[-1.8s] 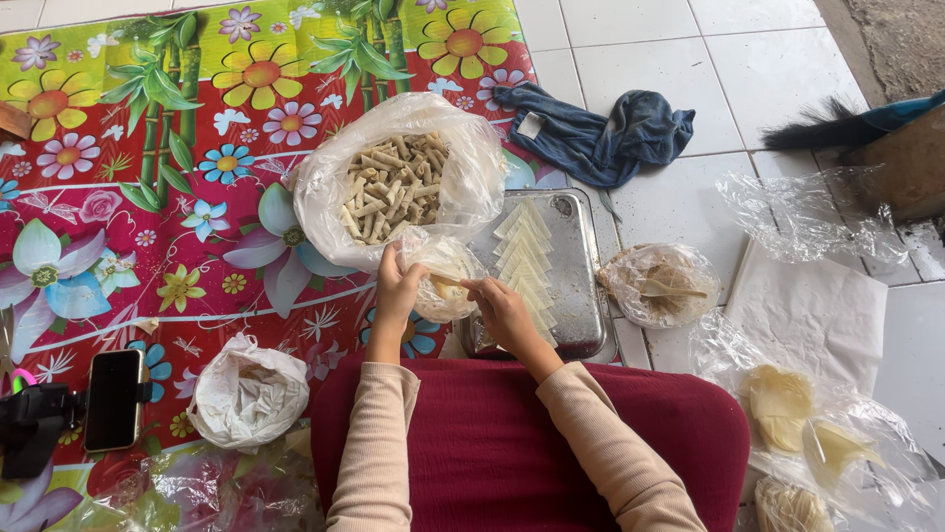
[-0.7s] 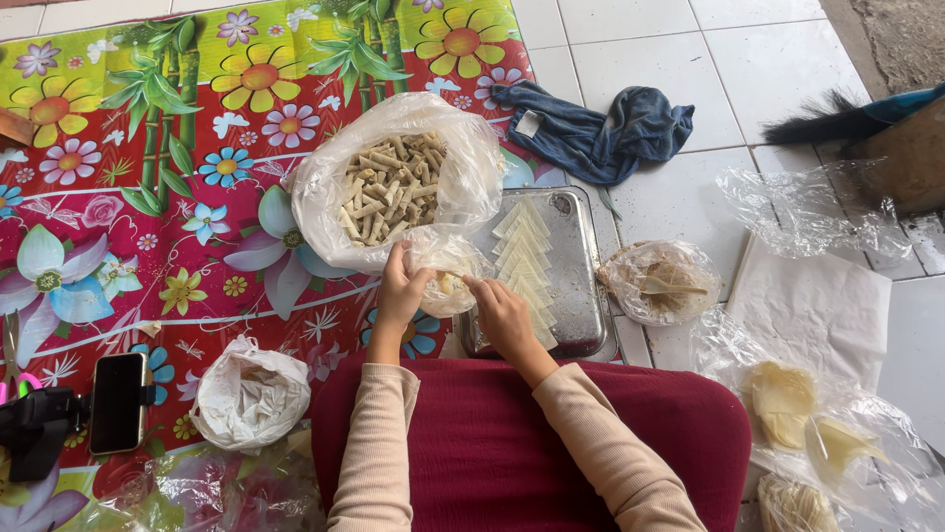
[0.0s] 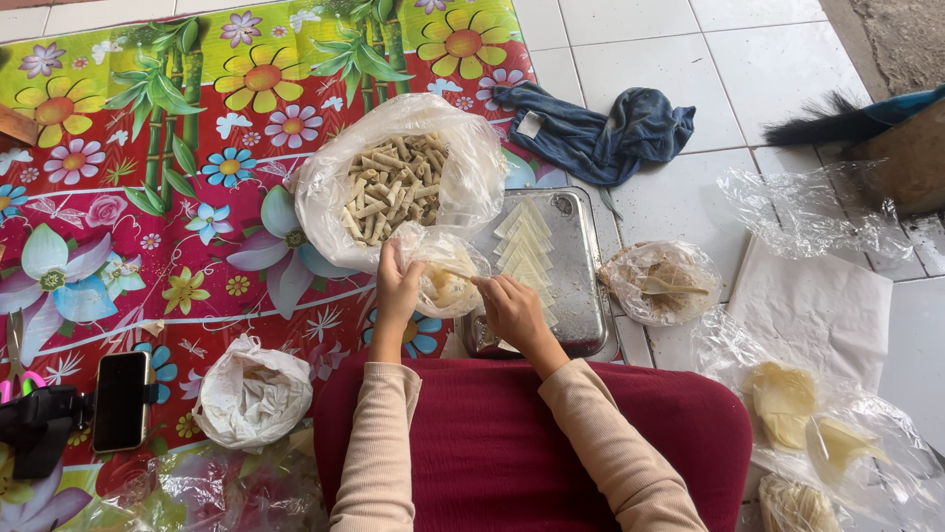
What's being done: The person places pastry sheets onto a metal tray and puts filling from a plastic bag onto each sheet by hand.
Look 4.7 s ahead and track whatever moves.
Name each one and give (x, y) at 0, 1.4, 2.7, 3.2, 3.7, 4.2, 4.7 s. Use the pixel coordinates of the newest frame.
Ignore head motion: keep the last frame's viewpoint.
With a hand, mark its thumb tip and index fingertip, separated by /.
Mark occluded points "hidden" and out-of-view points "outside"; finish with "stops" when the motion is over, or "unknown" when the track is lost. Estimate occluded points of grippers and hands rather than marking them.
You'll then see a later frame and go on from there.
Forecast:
small clear plastic bag of filling: (440, 272) (437, 281) (441, 292) (437, 280) (433, 281) (438, 290) (419, 289)
small wooden spoon: (459, 275) (450, 299) (453, 289) (451, 291) (449, 308) hidden hidden
left hand: (421, 258)/(412, 236) (420, 264)/(411, 240) (422, 276)/(411, 261) (422, 266)/(412, 253) (422, 265)/(407, 240) (431, 300)/(403, 265) (400, 302)/(383, 273)
right hand: (483, 288)/(477, 279) (465, 311)/(457, 304) (464, 304)/(458, 292) (466, 303)/(463, 294) (470, 314)/(457, 306) (472, 308)/(463, 293) (443, 294)/(445, 291)

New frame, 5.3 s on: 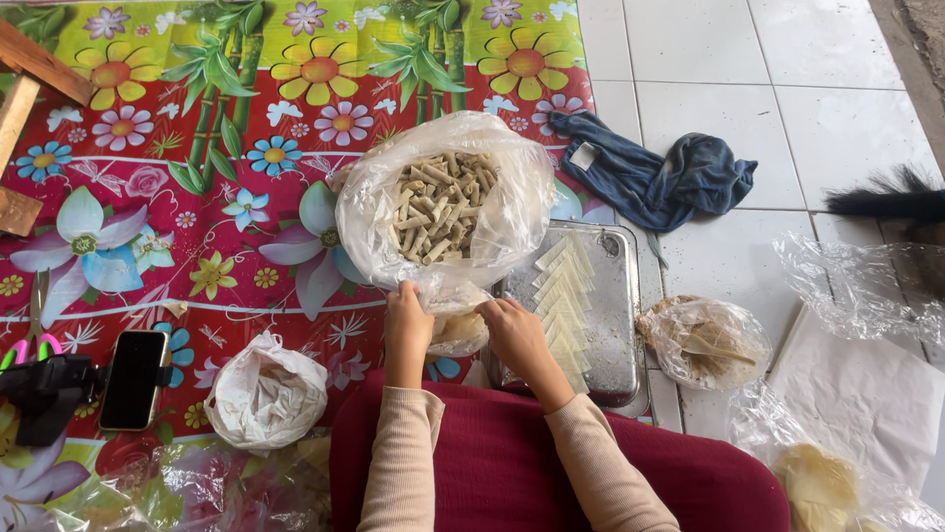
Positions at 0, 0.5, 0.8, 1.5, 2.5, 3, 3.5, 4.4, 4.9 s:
left hand: (423, 310)/(412, 287) (424, 308)/(413, 291) (427, 310)/(425, 296) (422, 304)/(424, 291) (425, 303)/(421, 293) (502, 336)/(504, 325) (532, 359)/(553, 352) (538, 365)/(557, 355) (539, 366)/(557, 355)
right hand: (488, 317)/(480, 310) (475, 327)/(463, 319) (474, 318)/(465, 312) (451, 317)/(460, 313) (457, 315)/(462, 311) (596, 353)/(558, 335) (595, 370)/(561, 339) (597, 375)/(568, 336) (601, 362)/(577, 343)

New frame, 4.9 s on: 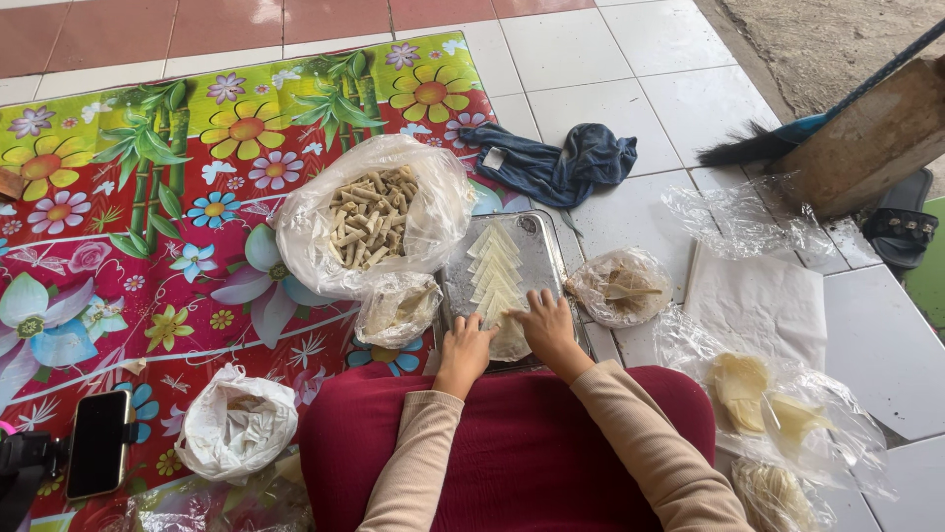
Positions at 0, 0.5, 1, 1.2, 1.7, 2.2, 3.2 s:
right hand: (533, 324)/(510, 314) (526, 313)/(506, 310) (538, 326)/(497, 310) (539, 335)/(500, 314) (532, 339)/(503, 311) (524, 338)/(511, 308) (544, 346)/(506, 320)

